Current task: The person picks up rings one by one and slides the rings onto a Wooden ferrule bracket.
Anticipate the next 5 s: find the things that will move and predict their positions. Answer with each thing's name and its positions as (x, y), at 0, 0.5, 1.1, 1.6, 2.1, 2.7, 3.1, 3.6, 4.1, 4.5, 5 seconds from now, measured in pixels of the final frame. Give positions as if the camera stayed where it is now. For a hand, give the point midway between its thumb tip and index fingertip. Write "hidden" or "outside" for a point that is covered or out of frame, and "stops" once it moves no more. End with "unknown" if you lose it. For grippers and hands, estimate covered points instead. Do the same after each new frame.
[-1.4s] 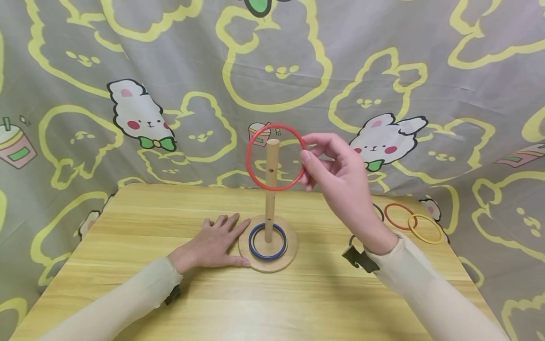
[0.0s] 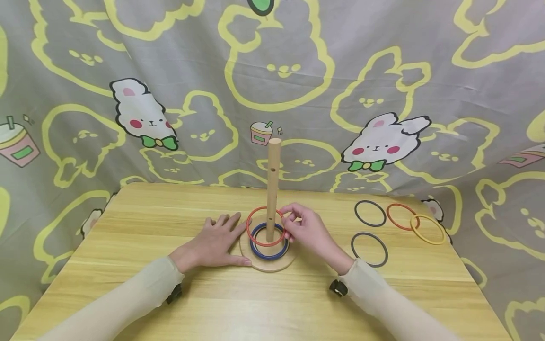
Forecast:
red plastic ring: (267, 226) (269, 238) stops
blue plastic ring: (370, 249) (370, 249) (370, 249) (369, 249) (369, 249) (352, 257) (328, 268) (307, 258) (295, 221) (285, 179) (274, 174)
right hand: (281, 219) (281, 230) (305, 232) (347, 241) (360, 255) (349, 267) (340, 264) (323, 244) (313, 206) (308, 167) (296, 167)

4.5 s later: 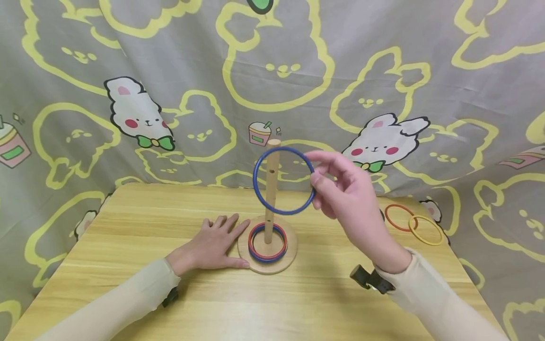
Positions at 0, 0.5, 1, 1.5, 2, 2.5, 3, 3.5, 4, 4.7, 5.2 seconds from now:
blue plastic ring: (284, 181) (273, 175) (266, 217) (268, 239) stops
blue plastic ring: (369, 214) (369, 214) (369, 214) (369, 214) (369, 214) (369, 214) (368, 216) (357, 228) (338, 242) (300, 243) (270, 184)
right hand: (308, 168) (296, 168) (284, 209) (282, 230) (295, 230) (355, 215) (369, 231) (355, 236) (340, 239) (312, 221) (294, 168)

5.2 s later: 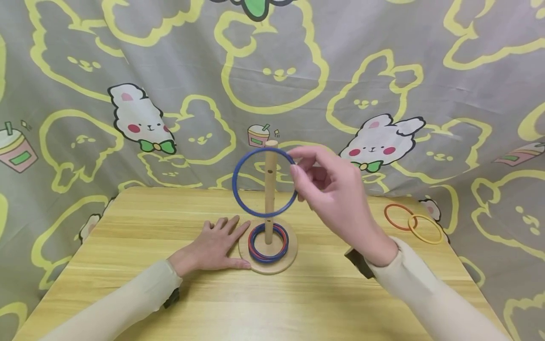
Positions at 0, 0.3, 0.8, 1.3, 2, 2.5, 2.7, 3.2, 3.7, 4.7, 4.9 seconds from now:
blue plastic ring: (266, 182) (264, 163) (270, 186) (267, 223) (268, 240) stops
yellow plastic ring: (426, 229) (426, 229) (426, 229) (426, 229) (426, 229) (426, 229) (426, 229) (426, 229) (426, 229) (402, 249) (381, 255)
right hand: (289, 167) (287, 152) (289, 178) (281, 214) (279, 231) (281, 230) (289, 227) (337, 218) (408, 229) (402, 253) (384, 256)

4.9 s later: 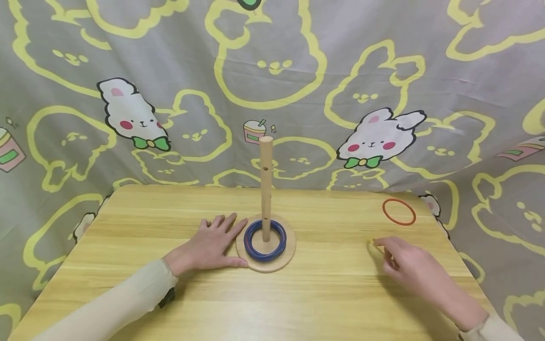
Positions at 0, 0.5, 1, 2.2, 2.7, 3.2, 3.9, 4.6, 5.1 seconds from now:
yellow plastic ring: (381, 254) (332, 259) (294, 196) (266, 209) (266, 233) stops
red plastic ring: (399, 211) (399, 211) (399, 211) (399, 211) (399, 211) (399, 211) (399, 211) (400, 213) (361, 245)
right hand: (383, 254) (346, 243) (316, 183) (284, 202) (283, 223) (283, 228) (346, 219) (401, 230) (364, 255)

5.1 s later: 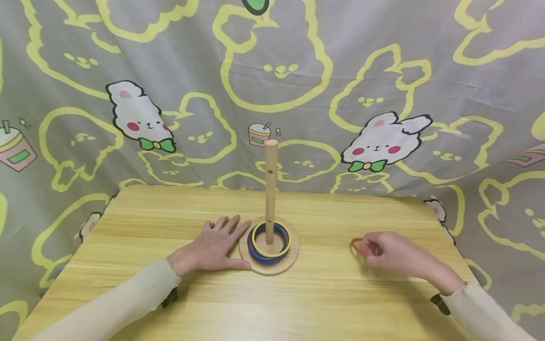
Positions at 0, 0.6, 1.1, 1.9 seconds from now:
red plastic ring: (365, 249) (306, 259) (277, 169) (265, 215)
right hand: (368, 259) (317, 233) (300, 157) (283, 205)

